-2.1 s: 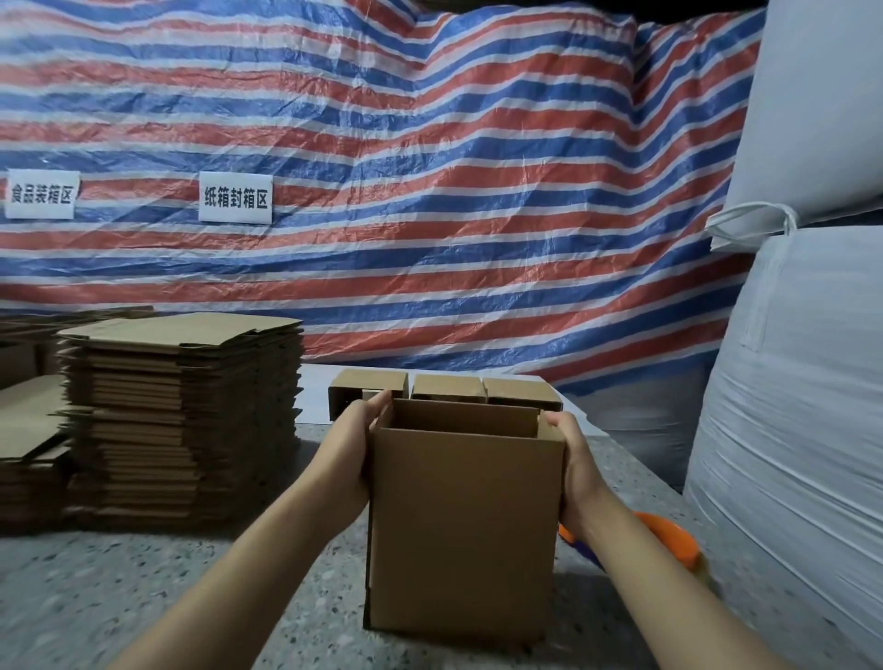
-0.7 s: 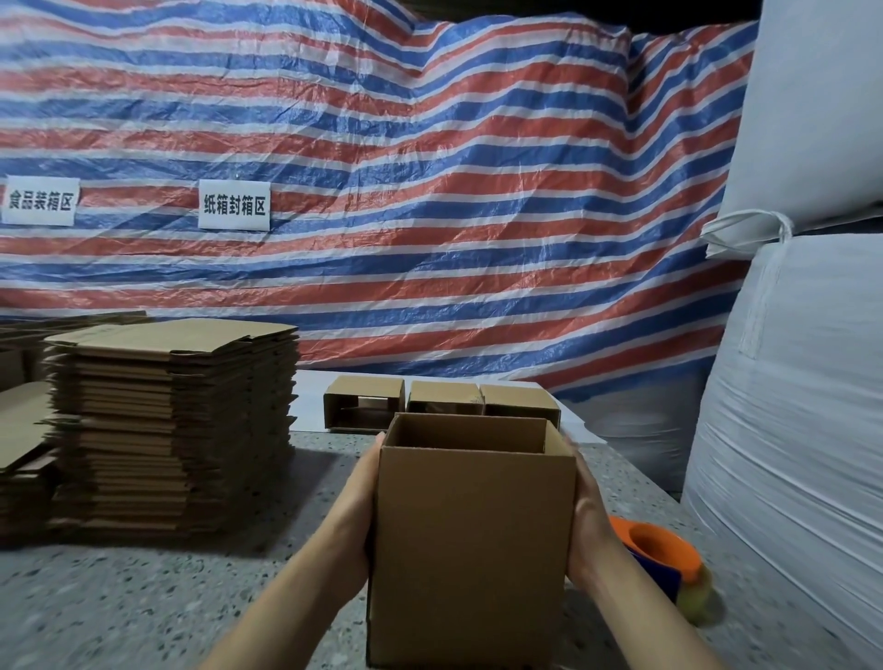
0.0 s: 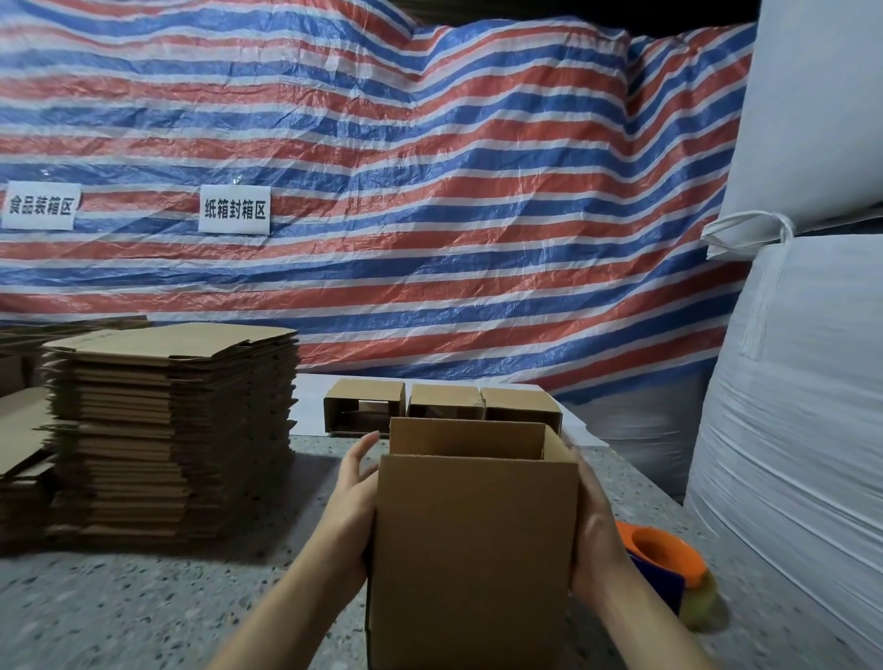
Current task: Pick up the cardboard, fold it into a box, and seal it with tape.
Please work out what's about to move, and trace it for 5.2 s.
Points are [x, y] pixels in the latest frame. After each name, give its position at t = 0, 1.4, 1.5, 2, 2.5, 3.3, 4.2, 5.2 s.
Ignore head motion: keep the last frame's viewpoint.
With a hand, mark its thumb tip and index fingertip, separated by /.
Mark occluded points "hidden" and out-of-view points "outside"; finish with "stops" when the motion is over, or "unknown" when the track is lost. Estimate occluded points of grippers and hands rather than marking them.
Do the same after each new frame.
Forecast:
brown cardboard box: [473, 547] [470, 553] [470, 553] [471, 571] [474, 581] [473, 574] [473, 560] [473, 560]
orange and blue tape dispenser: [665, 571] [665, 571] [665, 571] [665, 571] [665, 571] [585, 404] [498, 415] [516, 429]
left hand: [406, 467]/[383, 430] [414, 471]/[403, 427] [416, 471]/[397, 408] [412, 462]/[426, 470] [521, 512]/[506, 457] [493, 454]/[495, 449] [429, 398]/[444, 401] [357, 455]/[358, 487]
right hand: [579, 442]/[523, 447] [527, 477]/[513, 453] [524, 475]/[530, 423] [528, 474]/[525, 488] [573, 452]/[574, 464] [591, 357]/[585, 401] [491, 359]/[491, 390] [474, 401]/[513, 416]

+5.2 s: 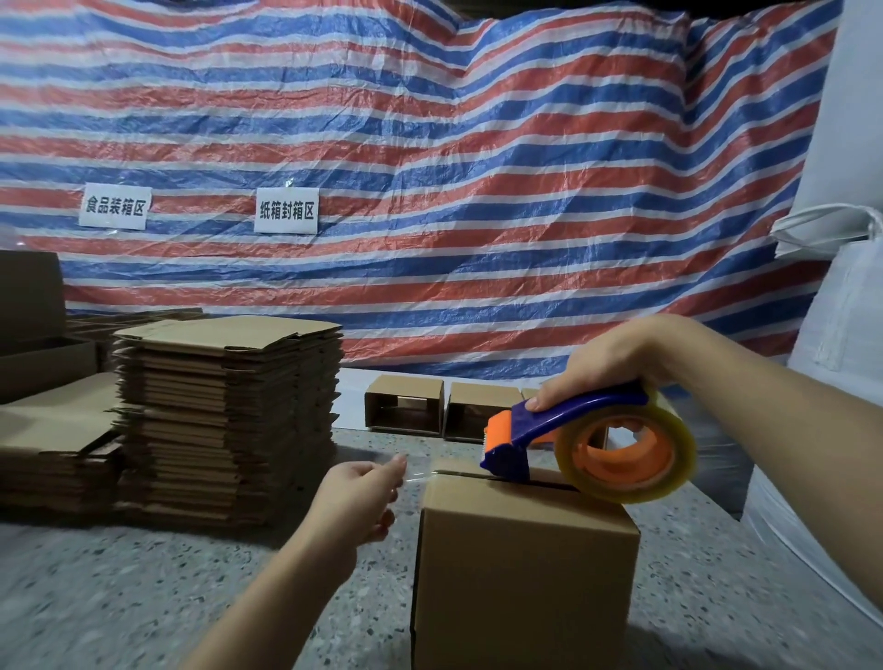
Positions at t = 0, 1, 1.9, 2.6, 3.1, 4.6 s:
brown cardboard box: [524, 569] [526, 581] [538, 582] [550, 587] [526, 576] [522, 587]
orange and blue tape dispenser: [593, 442] [604, 449] [723, 481] [794, 475] [754, 511] [733, 607]
left hand: [404, 453]/[405, 485] [454, 475]/[436, 443] [475, 480]/[476, 458] [592, 544]/[548, 478] [638, 559]/[611, 467] [635, 550]/[613, 465]
right hand: [525, 405]/[564, 422] [529, 408]/[557, 420] [639, 440]/[678, 461] [703, 433]/[734, 455] [675, 470]/[708, 493] [597, 439]/[557, 468]

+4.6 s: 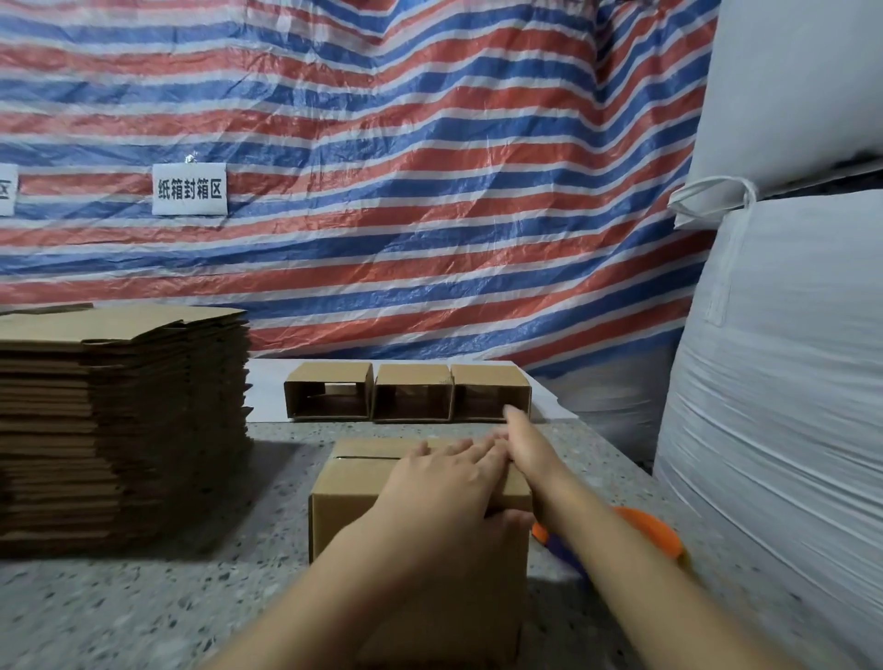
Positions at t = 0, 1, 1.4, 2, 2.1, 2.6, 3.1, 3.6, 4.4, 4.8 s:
brown cardboard box: [428, 560] [400, 519] [384, 559] [378, 559] [369, 547] [325, 412] [319, 414] [302, 411] stops
brown cardboard box: [110, 322] [110, 322] [110, 322] [110, 322] [110, 322] [110, 322] [110, 322] [110, 322] [110, 312] [260, 274]
left hand: [530, 509]/[514, 429] [318, 413]/[333, 432] [321, 460]/[297, 506] [286, 504]/[302, 528] [290, 503]/[300, 516] [268, 393]/[276, 400] [270, 393]/[256, 405] [280, 318]/[270, 309] [176, 294]/[159, 304] [184, 163]/[193, 188]
right hand: [503, 406]/[467, 438] [477, 411]/[472, 472] [443, 460]/[480, 477] [462, 486]/[444, 515] [448, 480]/[418, 506] [372, 389]/[355, 398] [361, 389]/[352, 405] [377, 338]/[380, 353] [329, 316]/[338, 333] [376, 192]/[409, 215]

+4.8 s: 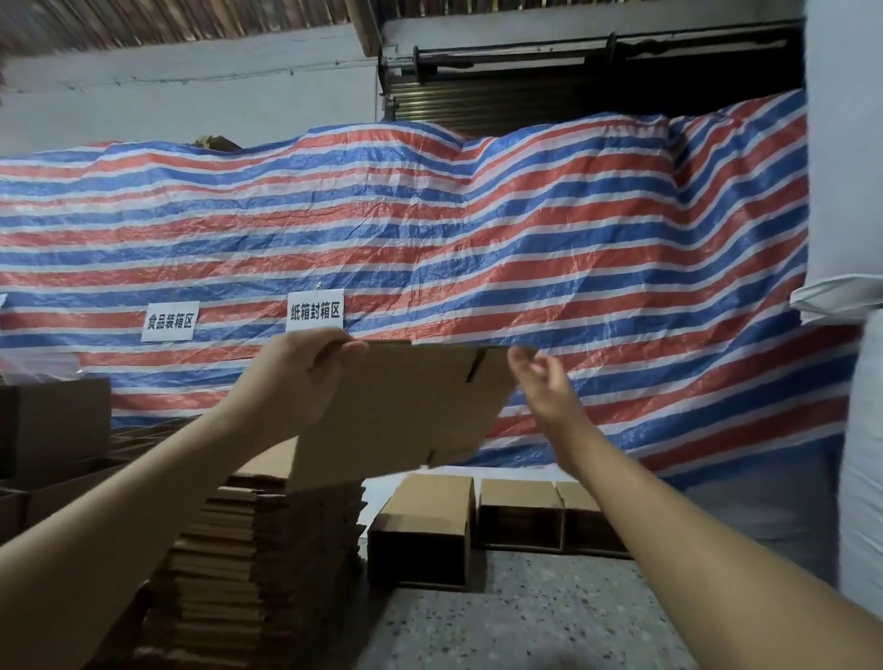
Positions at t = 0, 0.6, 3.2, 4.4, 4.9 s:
brown cardboard box: [393, 412] [523, 622] outside outside outside
left hand: [361, 344]/[363, 360] [444, 525]/[432, 511] [478, 629]/[491, 630] [469, 628]/[486, 652] [466, 625]/[449, 548]
right hand: [504, 347]/[525, 352] [624, 473]/[625, 503] [649, 616]/[615, 625] [628, 608]/[594, 652] [619, 625]/[618, 549]

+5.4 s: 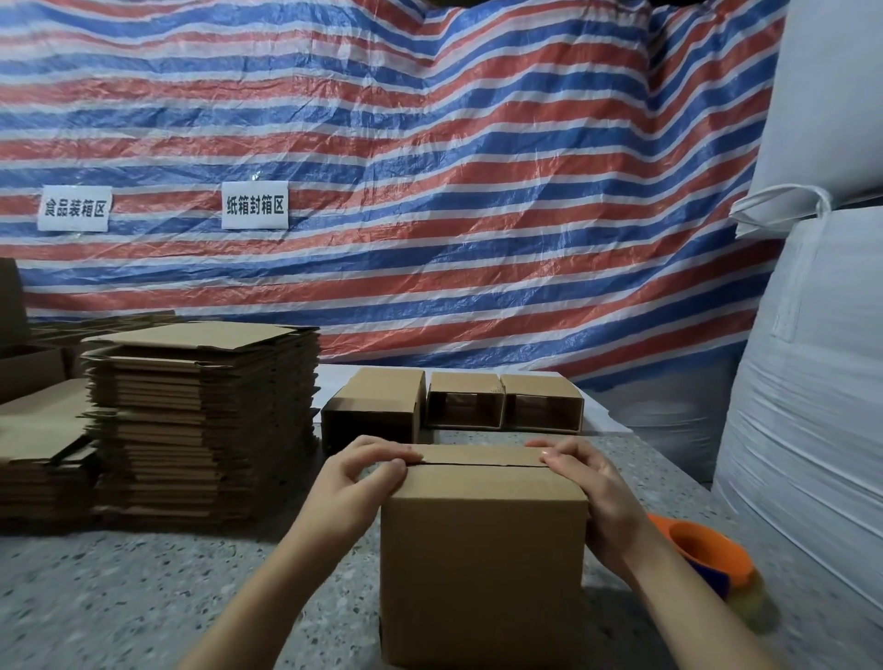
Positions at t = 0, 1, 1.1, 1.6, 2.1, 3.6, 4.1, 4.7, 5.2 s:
brown cardboard box: [483, 557] [483, 571] [483, 570] [482, 553] [482, 538] stops
orange and blue tape dispenser: [706, 564] [642, 542] [639, 542] [597, 377] [522, 397] [549, 415] [530, 422] stops
left hand: [404, 458]/[428, 456] [540, 501]/[516, 439] [543, 504]/[517, 440] [522, 454]/[511, 457] [395, 353]/[441, 405] [382, 430]/[388, 417] [352, 429]/[364, 454] [381, 466]/[387, 493] [359, 522]/[355, 509]
right hand: [541, 454]/[540, 466] [621, 535]/[665, 553] [619, 545]/[660, 560] [600, 334]/[592, 378] [497, 344]/[502, 383] [496, 359]/[524, 394] [470, 383]/[506, 399] [466, 389]/[499, 402] [465, 394]/[498, 403]

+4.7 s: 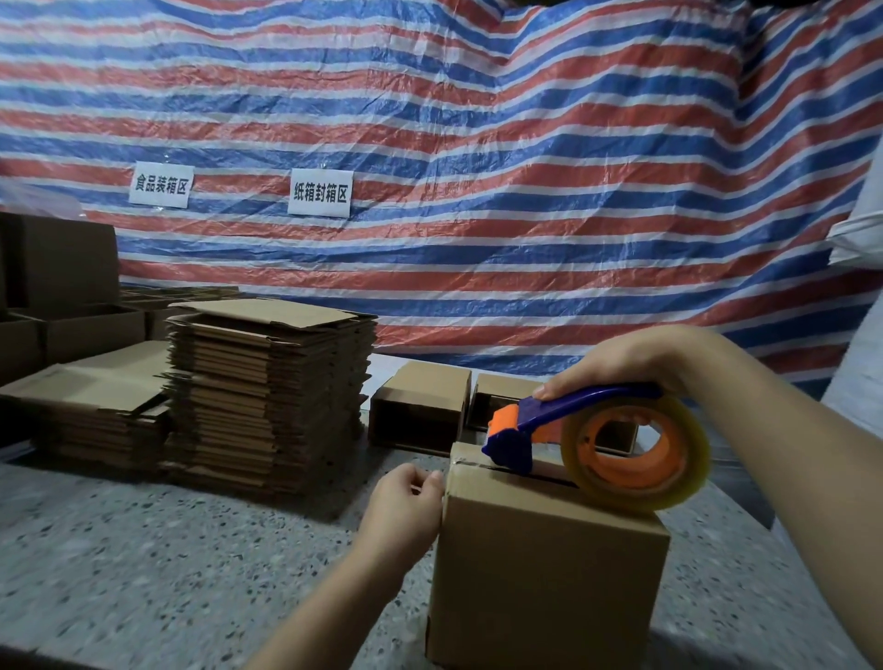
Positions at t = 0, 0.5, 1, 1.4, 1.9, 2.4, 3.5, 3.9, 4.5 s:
orange and blue tape dispenser: [604, 445] [604, 444] [603, 445] [633, 443] [793, 520] [828, 518] [848, 627] stops
left hand: [437, 462]/[440, 491] [409, 515]/[404, 501] [482, 467]/[466, 421] [495, 474]/[490, 456] [517, 458]/[487, 472] [669, 552]/[622, 475] [670, 547]/[644, 479] stops
right hand: [538, 396]/[566, 413] [535, 400]/[564, 414] [536, 400]/[564, 415] [559, 394]/[598, 417] [693, 454]/[730, 491] [721, 452]/[754, 497] [667, 554]/[668, 481] [659, 541]/[645, 523] [650, 545]/[633, 528]

